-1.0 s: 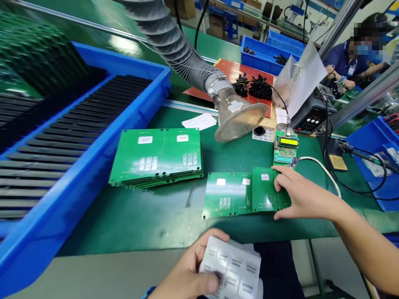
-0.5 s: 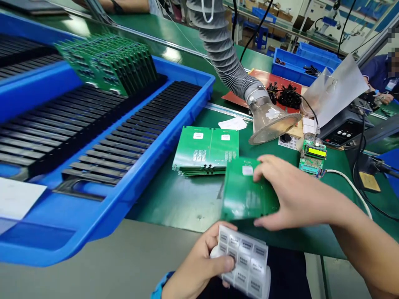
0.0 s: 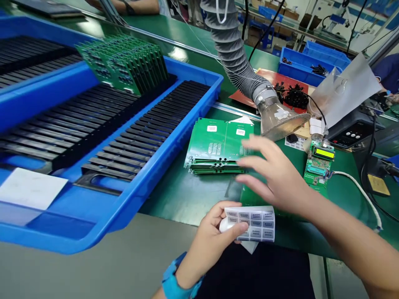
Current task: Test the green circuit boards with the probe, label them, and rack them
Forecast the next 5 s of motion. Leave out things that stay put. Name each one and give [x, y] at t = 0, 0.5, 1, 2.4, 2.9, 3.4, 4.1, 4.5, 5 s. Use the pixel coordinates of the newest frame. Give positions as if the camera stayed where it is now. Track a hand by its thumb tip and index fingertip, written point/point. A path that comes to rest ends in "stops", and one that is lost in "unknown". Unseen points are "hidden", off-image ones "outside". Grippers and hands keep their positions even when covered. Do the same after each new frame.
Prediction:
white label sheet: [249, 224] [257, 228] [255, 227] [275, 238] [278, 257] [281, 257] [279, 254] [276, 256] [261, 262]
green circuit board: hidden [312, 199] [312, 199] [312, 199] [312, 199] [312, 199] [312, 199] [291, 193] [268, 183]
left hand: [248, 221]/[240, 208] [245, 212]/[249, 217] [242, 211]/[236, 230] [260, 216]/[255, 237] [275, 232]/[262, 242] [283, 236]/[267, 244] [280, 236]/[272, 239] [254, 281]/[267, 241] [247, 287]/[250, 258]
right hand: [237, 182]/[237, 169] [263, 217]/[255, 219] [266, 197]/[266, 204] [272, 208]/[268, 209] [303, 185]/[304, 191] [306, 186]/[306, 182] [317, 201]/[319, 195] [297, 222]/[297, 197] [279, 212]/[266, 174]

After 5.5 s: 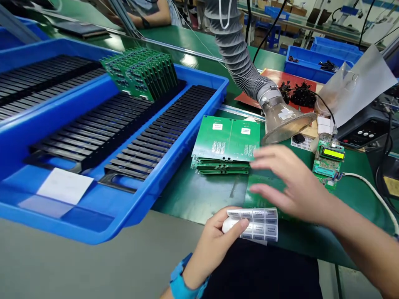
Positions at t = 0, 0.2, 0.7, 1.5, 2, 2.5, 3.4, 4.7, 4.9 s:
white label sheet: [252, 225] [258, 223] [266, 230] [260, 240] [269, 238] [283, 241] [279, 248] [269, 253] [265, 255]
left hand: [248, 219]/[248, 216] [253, 218]/[255, 216] [255, 212]/[256, 221] [251, 216]/[252, 228] [256, 214]/[258, 231] [268, 220]/[264, 239] [273, 221]/[273, 230] [262, 219]/[264, 223] [261, 221]/[263, 220]
right hand: [250, 190]/[248, 172] [269, 217]/[267, 218] [272, 223]/[266, 214] [268, 180]/[265, 176] [283, 188]/[277, 186] [272, 221]/[272, 223] [324, 187]/[321, 183] [320, 228]/[324, 209] [313, 221]/[317, 202]

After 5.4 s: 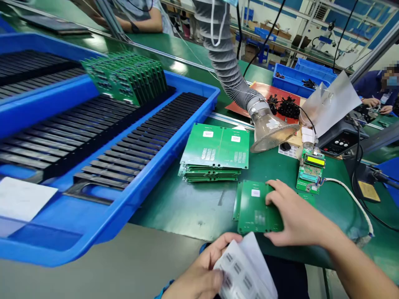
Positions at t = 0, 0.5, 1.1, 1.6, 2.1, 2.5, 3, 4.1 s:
white label sheet: [244, 271] [248, 253] [252, 236] [252, 236] [251, 239] [250, 240] [253, 239] [259, 253]
green circuit board: [261, 208] [210, 138] [214, 137] stops
right hand: [269, 233]/[266, 206] [217, 162]/[219, 134] [257, 228]/[257, 234] [260, 226]/[258, 228] [251, 189]/[251, 194] [269, 183]/[265, 176] [272, 192]/[265, 188] [291, 195]/[292, 200]

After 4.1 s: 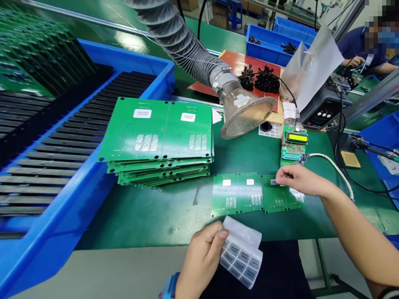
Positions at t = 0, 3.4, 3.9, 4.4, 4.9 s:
white label sheet: [241, 252] [386, 185] outside hidden hidden
green circuit board: [284, 193] [284, 193] [281, 189] [281, 194] [260, 213]
right hand: [273, 182]/[275, 186] [385, 189]/outside outside [285, 211]/[283, 198] [267, 234]/[258, 209]

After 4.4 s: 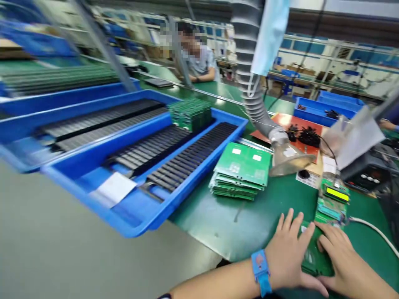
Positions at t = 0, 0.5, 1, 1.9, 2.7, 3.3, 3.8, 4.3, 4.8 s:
green circuit board: [244, 164] [244, 164] [244, 164] [244, 164] [244, 164] [244, 164] [247, 171] [245, 171] [236, 156]
green circuit board: [317, 249] [298, 248] [137, 142] [174, 124] stops
stack of green circuit boards: [240, 179] [240, 179] [240, 179] [240, 179] [240, 179] [240, 179] [245, 181] [245, 181] [239, 169]
left hand: [332, 293]/[315, 225] outside/[281, 254] [137, 133]/[137, 130] [170, 110]/[164, 110] [169, 106]/[160, 104] [188, 128]/[184, 115] [215, 207]/[222, 199] [225, 188]/[225, 186] [194, 169]/[207, 159]
right hand: [321, 277]/[319, 256] [298, 279]/[293, 244] [237, 180]/[240, 150] [239, 197]/[229, 153] [242, 197]/[232, 153] [237, 192]/[232, 152] [237, 168]/[237, 151] [230, 166]/[229, 171] [219, 148]/[214, 153]

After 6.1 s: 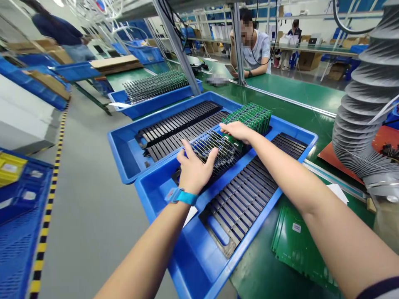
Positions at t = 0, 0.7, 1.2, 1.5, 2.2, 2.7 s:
stack of green circuit boards: [213, 151] [221, 142] [219, 141] [221, 146] [221, 144] [219, 143]
left hand: [218, 151]/[186, 142] [243, 152]/[238, 139] [231, 150]/[231, 137] [231, 153]/[229, 141] [233, 151]/[229, 141] [230, 150]/[227, 141]
right hand: [219, 126]/[221, 136] [237, 134]/[233, 135] [233, 138]/[230, 141] [232, 138]/[230, 140] [234, 134]/[233, 135] unknown

